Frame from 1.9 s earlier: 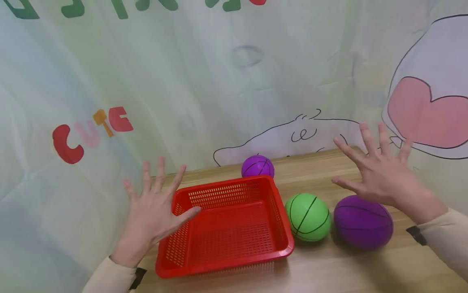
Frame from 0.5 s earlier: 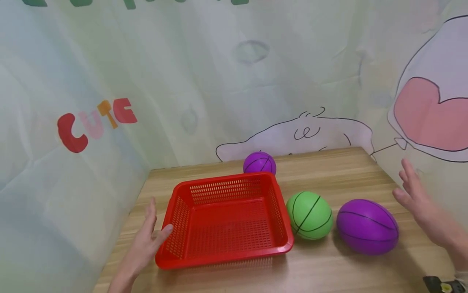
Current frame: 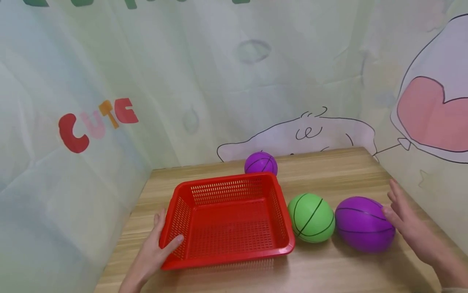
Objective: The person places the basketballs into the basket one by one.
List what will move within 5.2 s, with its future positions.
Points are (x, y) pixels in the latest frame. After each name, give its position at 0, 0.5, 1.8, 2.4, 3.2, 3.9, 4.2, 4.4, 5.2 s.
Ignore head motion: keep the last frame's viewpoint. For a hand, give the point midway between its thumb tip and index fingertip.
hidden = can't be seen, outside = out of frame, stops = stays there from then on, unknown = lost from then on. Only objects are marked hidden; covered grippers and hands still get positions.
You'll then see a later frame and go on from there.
purple basketball: (365, 224) (364, 224) (371, 205) (322, 175) (262, 191) (248, 220) (248, 226) (248, 227) (253, 218)
left hand: (167, 218) (172, 222) stops
right hand: (378, 192) (364, 201) (363, 189) (316, 163) (253, 182) (230, 218) (230, 224) (231, 225) (239, 207)

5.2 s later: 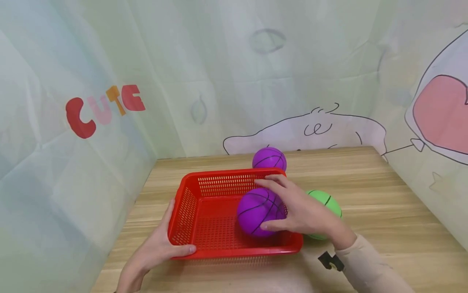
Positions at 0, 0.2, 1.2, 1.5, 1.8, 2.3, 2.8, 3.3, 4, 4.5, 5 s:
green basketball: (322, 211) (322, 211) (322, 211) (322, 211) (322, 211) (322, 211) (322, 211) (327, 217) (329, 217) (330, 208) (313, 176)
right hand: (249, 202) (256, 191) (321, 107) (327, 120) (325, 148) (318, 175) (311, 194) (312, 201) (314, 200) (316, 191) (302, 163)

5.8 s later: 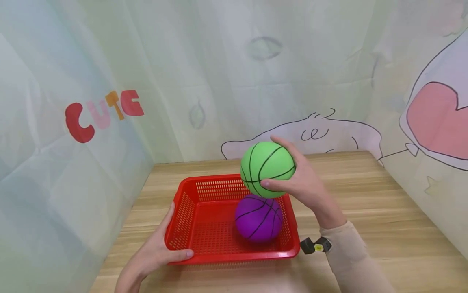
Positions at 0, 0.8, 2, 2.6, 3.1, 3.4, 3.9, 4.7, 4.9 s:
green basketball: (268, 169) (226, 184) (206, 217) (199, 230) (211, 228) stops
right hand: (258, 159) (215, 173) (187, 209) (189, 225) (195, 215) (207, 200) (246, 162) (274, 136) (273, 136)

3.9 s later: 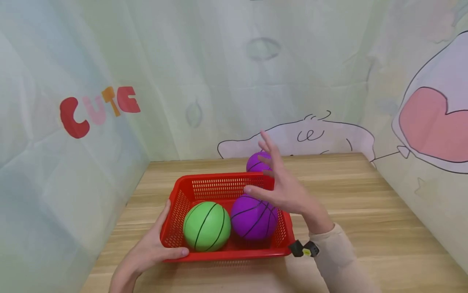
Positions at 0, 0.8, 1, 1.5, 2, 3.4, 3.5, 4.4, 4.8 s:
purple basketball: (260, 164) (260, 164) (260, 164) (260, 164) (263, 164) (266, 162) (268, 160) (272, 140) (270, 130)
right hand: (243, 160) (271, 135) (270, 136) (265, 142) (260, 153) (258, 155) (259, 153) (265, 132) (262, 123)

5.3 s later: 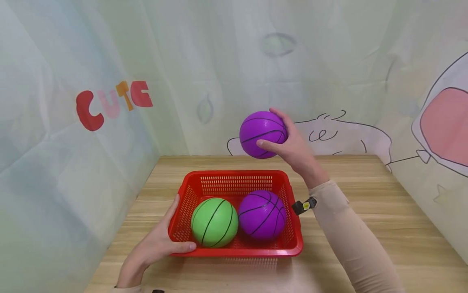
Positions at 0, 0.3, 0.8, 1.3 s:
purple basketball: (263, 135) (246, 140) (237, 158) (237, 175)
right hand: (256, 125) (240, 130) (228, 148) (223, 163)

